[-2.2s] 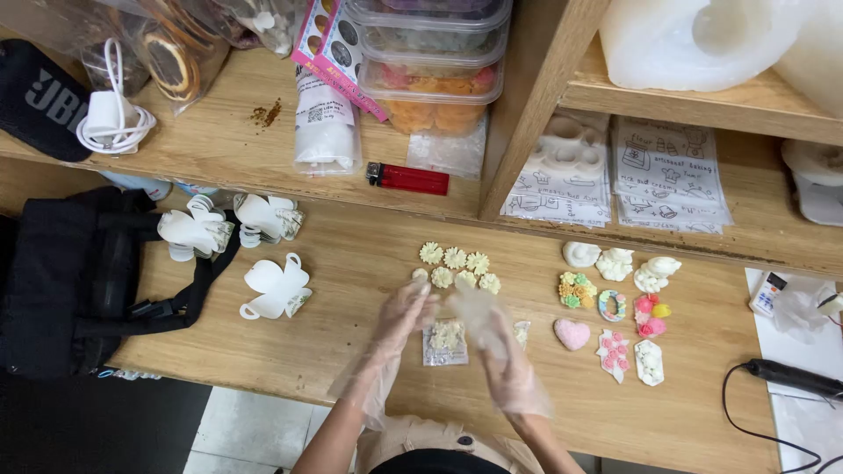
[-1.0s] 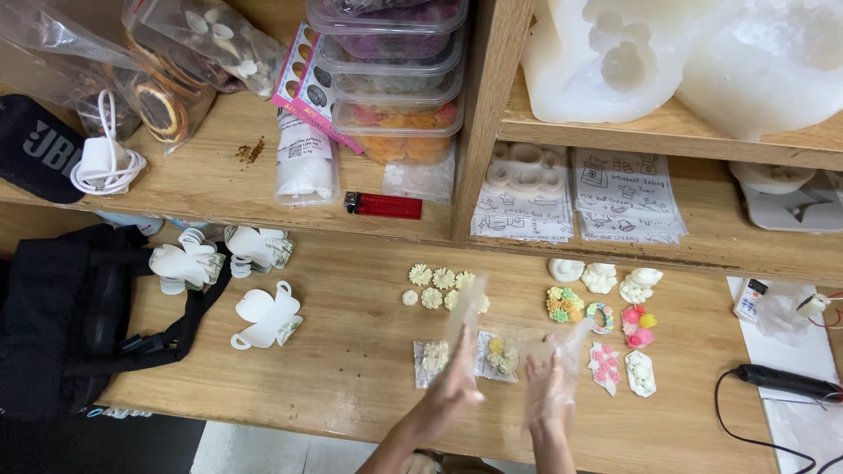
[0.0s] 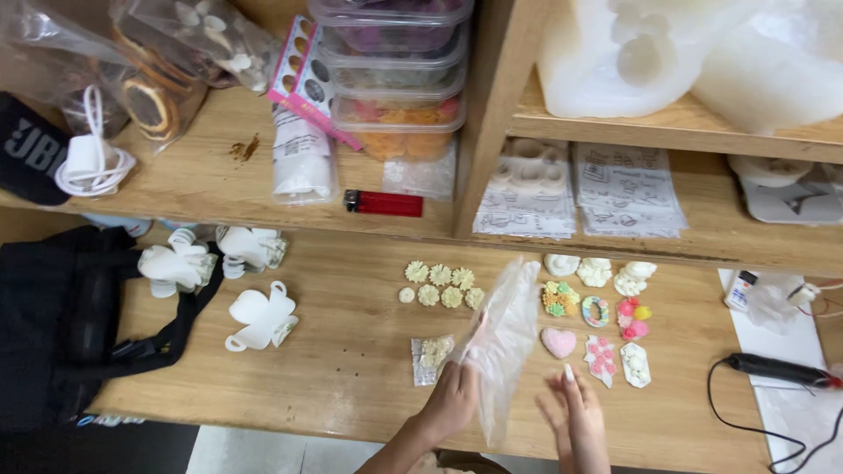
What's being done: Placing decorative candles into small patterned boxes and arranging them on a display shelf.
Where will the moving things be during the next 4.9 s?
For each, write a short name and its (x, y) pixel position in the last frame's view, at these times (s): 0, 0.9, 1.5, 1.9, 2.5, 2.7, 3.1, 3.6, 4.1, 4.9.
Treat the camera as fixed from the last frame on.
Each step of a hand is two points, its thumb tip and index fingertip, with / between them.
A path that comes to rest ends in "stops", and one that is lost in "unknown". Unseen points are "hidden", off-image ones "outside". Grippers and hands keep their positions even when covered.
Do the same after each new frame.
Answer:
green and white patterned paper box: (262, 317) (262, 317) (262, 317) (262, 317) (262, 317) (262, 317) (262, 317) (262, 317) (262, 320) (338, 333)
clear plastic gloves: (501, 336) (700, 367) (657, 256) (661, 208) (639, 192) (634, 201) (613, 220) hidden hidden hidden
small round white silicone mold: (771, 171) (771, 171) hidden hidden outside (749, 168) (650, 162) hidden hidden hidden
left hand: (469, 376)/(472, 376) (528, 391)/(546, 353) (539, 268)/(539, 263) (548, 205)/(592, 182) (547, 192)/(566, 151) (569, 205)/(580, 165) (618, 273)/(595, 222) (260, 364)/(250, 359) (246, 320)/(249, 303) (308, 350)/(314, 334)
right hand: (572, 378)/(570, 362) (663, 393)/(679, 374) outside (777, 192)/(815, 159) outside (727, 184)/(786, 145) (639, 199)/(662, 166) (435, 330)/(448, 308) (392, 376)/(401, 368) (426, 356)/(445, 345)

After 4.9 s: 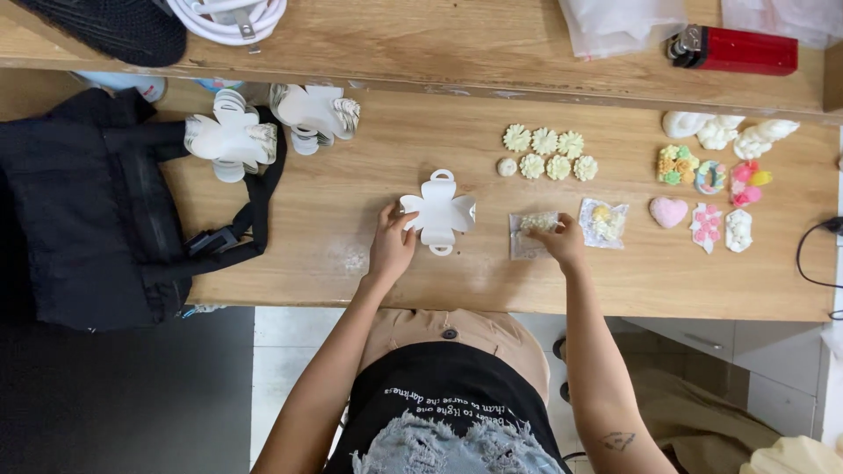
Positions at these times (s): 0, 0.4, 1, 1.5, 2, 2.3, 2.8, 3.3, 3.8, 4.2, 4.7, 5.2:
green and white patterned paper box: (439, 212) (437, 196) (437, 196) (438, 217) (435, 220) (436, 220) (442, 224) (445, 228) (450, 227) (444, 222) (444, 216) (450, 222)
wrapped cream flower candle: (533, 233) (471, 228) (453, 239) (439, 220) (438, 222) (438, 223) (441, 225) (445, 229) (447, 228) hidden hidden hidden
left hand: (413, 232)/(416, 215) (449, 213)/(451, 203) (438, 217)/(443, 219) (410, 232)/(409, 214) (411, 230)/(413, 199) (409, 230)/(405, 202) (425, 248)/(413, 225) (426, 215)/(399, 200) (429, 222)/(428, 195) (444, 247)/(439, 205) (446, 241)/(416, 199) (432, 227)/(435, 197)
right hand: (530, 230)/(546, 219) (479, 228)/(480, 210) (465, 208)/(454, 205) (450, 209)/(450, 197) (443, 206)/(445, 188) (447, 206)/(447, 191) (474, 203)/(482, 185) (471, 247)/(478, 253) (469, 231)/(486, 229) (457, 236)/(462, 214) (462, 226)/(457, 214) (461, 225)/(458, 216)

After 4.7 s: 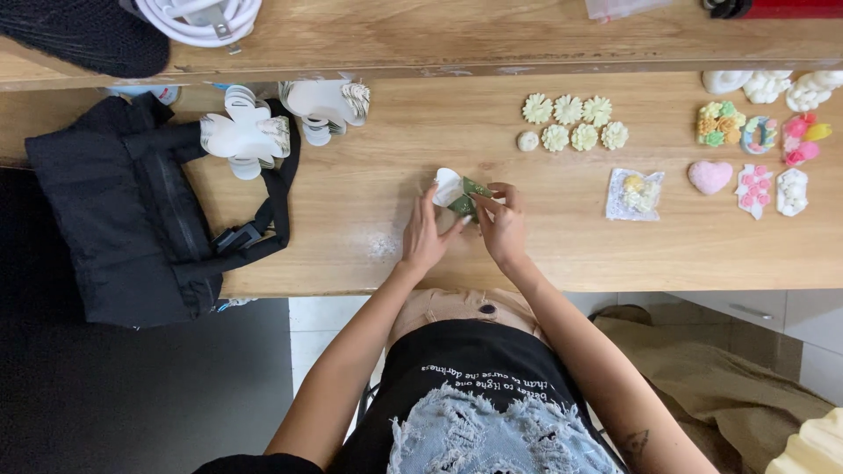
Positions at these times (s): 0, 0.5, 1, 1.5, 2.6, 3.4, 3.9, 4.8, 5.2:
green and white patterned paper box: (460, 196) (467, 201) (470, 201) (475, 198) (462, 203) (467, 197) (466, 193) (477, 194) (474, 191)
left hand: (464, 221)/(430, 179) (450, 207)/(451, 175) (459, 211)/(459, 175) (471, 203)/(475, 187) (450, 238)/(436, 227) (465, 220)/(447, 185) (464, 210)/(449, 179) (473, 215)/(452, 176) (469, 202)/(477, 187)
right hand: (480, 205)/(474, 193) (479, 204)/(475, 194) (480, 206)/(478, 196) (489, 200)/(495, 188) (465, 188)/(488, 174) (480, 191)/(489, 170) (480, 197)/(487, 171) (489, 191)/(496, 193) (489, 192)/(491, 195)

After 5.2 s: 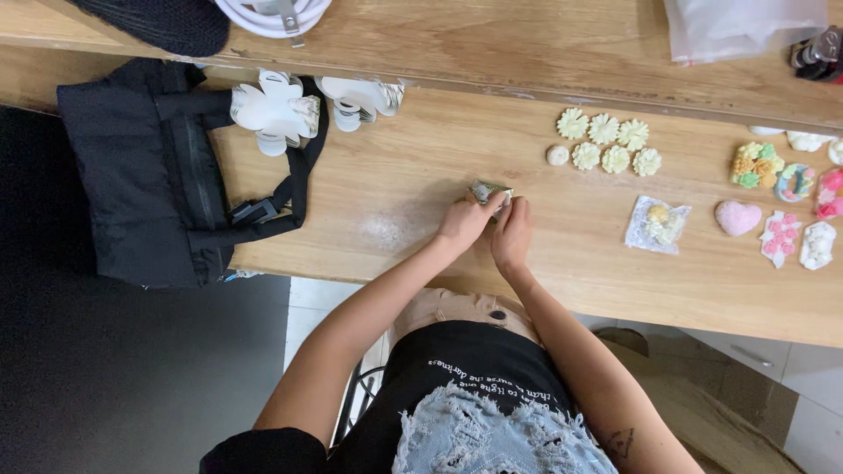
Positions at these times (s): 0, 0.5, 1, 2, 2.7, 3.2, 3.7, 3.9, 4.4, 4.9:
green and white patterned paper box: (491, 198) (491, 196) (486, 197) (471, 131) stops
green and white patterned paper box: hidden hidden hidden hidden (246, 108) (503, 222) (500, 234) (488, 230) (484, 222) (488, 221)
wrapped yellow and white candle: (657, 225) (657, 225) (657, 225) (657, 225) (657, 225) (657, 225) (635, 215) (543, 241) (498, 227) (498, 223)
left hand: (485, 208)/(495, 194) (488, 207)/(500, 203) (474, 198)/(493, 189) (355, 109)/(331, 97) (331, 87)/(305, 92) (457, 240)/(459, 208) (483, 242)/(484, 224) (481, 245)/(481, 221) (479, 256)/(470, 202) (479, 251)/(469, 204)
right hand: (507, 201)/(508, 204) (506, 201)/(507, 203) (505, 197)/(506, 202) (546, 207)/(539, 214) (582, 218)/(574, 222) (663, 223)/(692, 227) (638, 218)/(654, 213) (559, 239)/(559, 223) (508, 228)/(516, 211) (506, 223)/(519, 208)

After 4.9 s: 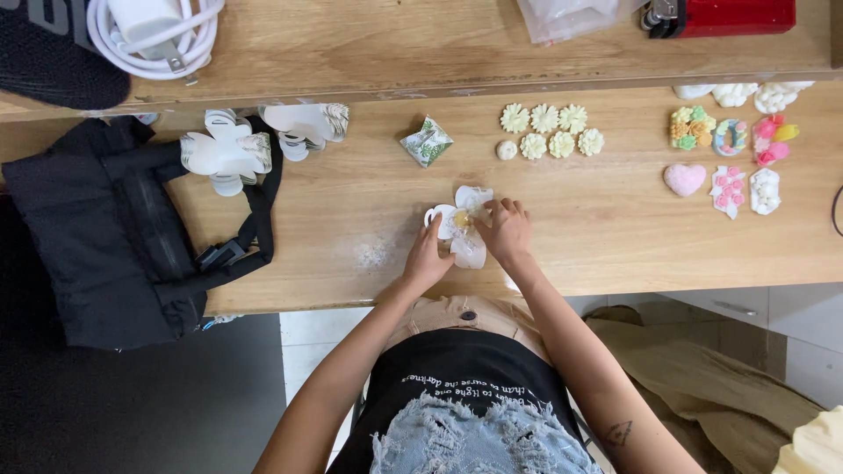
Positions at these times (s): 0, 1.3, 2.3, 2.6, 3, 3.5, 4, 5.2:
green and white patterned paper box: (458, 224) (471, 225) (470, 216) (471, 214) (464, 225) (464, 219) (467, 214) (455, 205)
left hand: (455, 254)/(438, 211) (468, 243)/(472, 196) (480, 236)/(474, 199) (480, 237)/(474, 200) (460, 230)/(438, 207) (455, 223)/(452, 198) (466, 227)/(459, 194) (448, 203)/(461, 193)
right hand: (476, 223)/(485, 206) (487, 221)/(503, 217) (481, 226)/(487, 216) (475, 230)/(481, 222) (482, 221)/(484, 216) (476, 220)/(475, 216) (479, 220)/(481, 210) (475, 235)/(463, 172)

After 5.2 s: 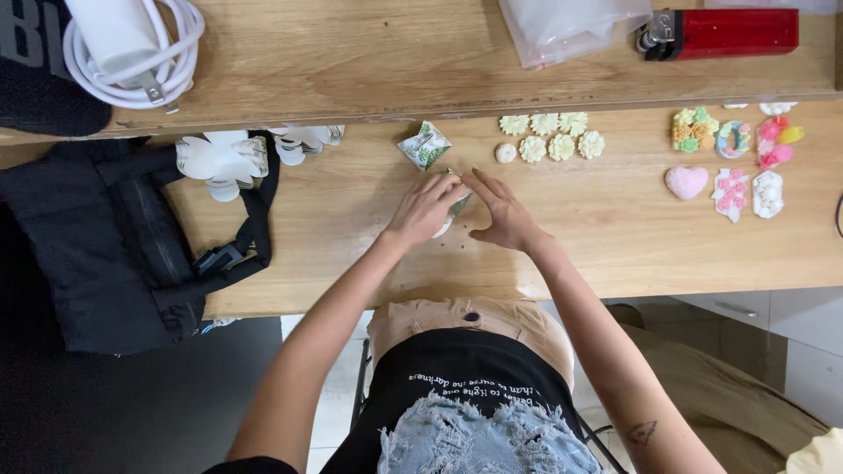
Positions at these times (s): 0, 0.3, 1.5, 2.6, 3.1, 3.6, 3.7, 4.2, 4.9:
green and white patterned paper box: (454, 207) (445, 204) (452, 207) (452, 208) (464, 207) (522, 229) (525, 246) (565, 392) outside
left hand: (447, 205)/(460, 194) (416, 230)/(401, 220) (450, 224)/(437, 194) (456, 215)/(457, 203) (461, 205)/(461, 199) (515, 231)/(513, 228) (519, 250)/(517, 244) (585, 394)/(583, 382) outside
right hand: (475, 237)/(462, 173) (451, 224)/(449, 177) (461, 203)/(470, 197) (464, 202)/(469, 203) (474, 197)/(475, 192) (535, 210)/(514, 185) (544, 229)/(521, 200) (555, 421)/(574, 357) outside

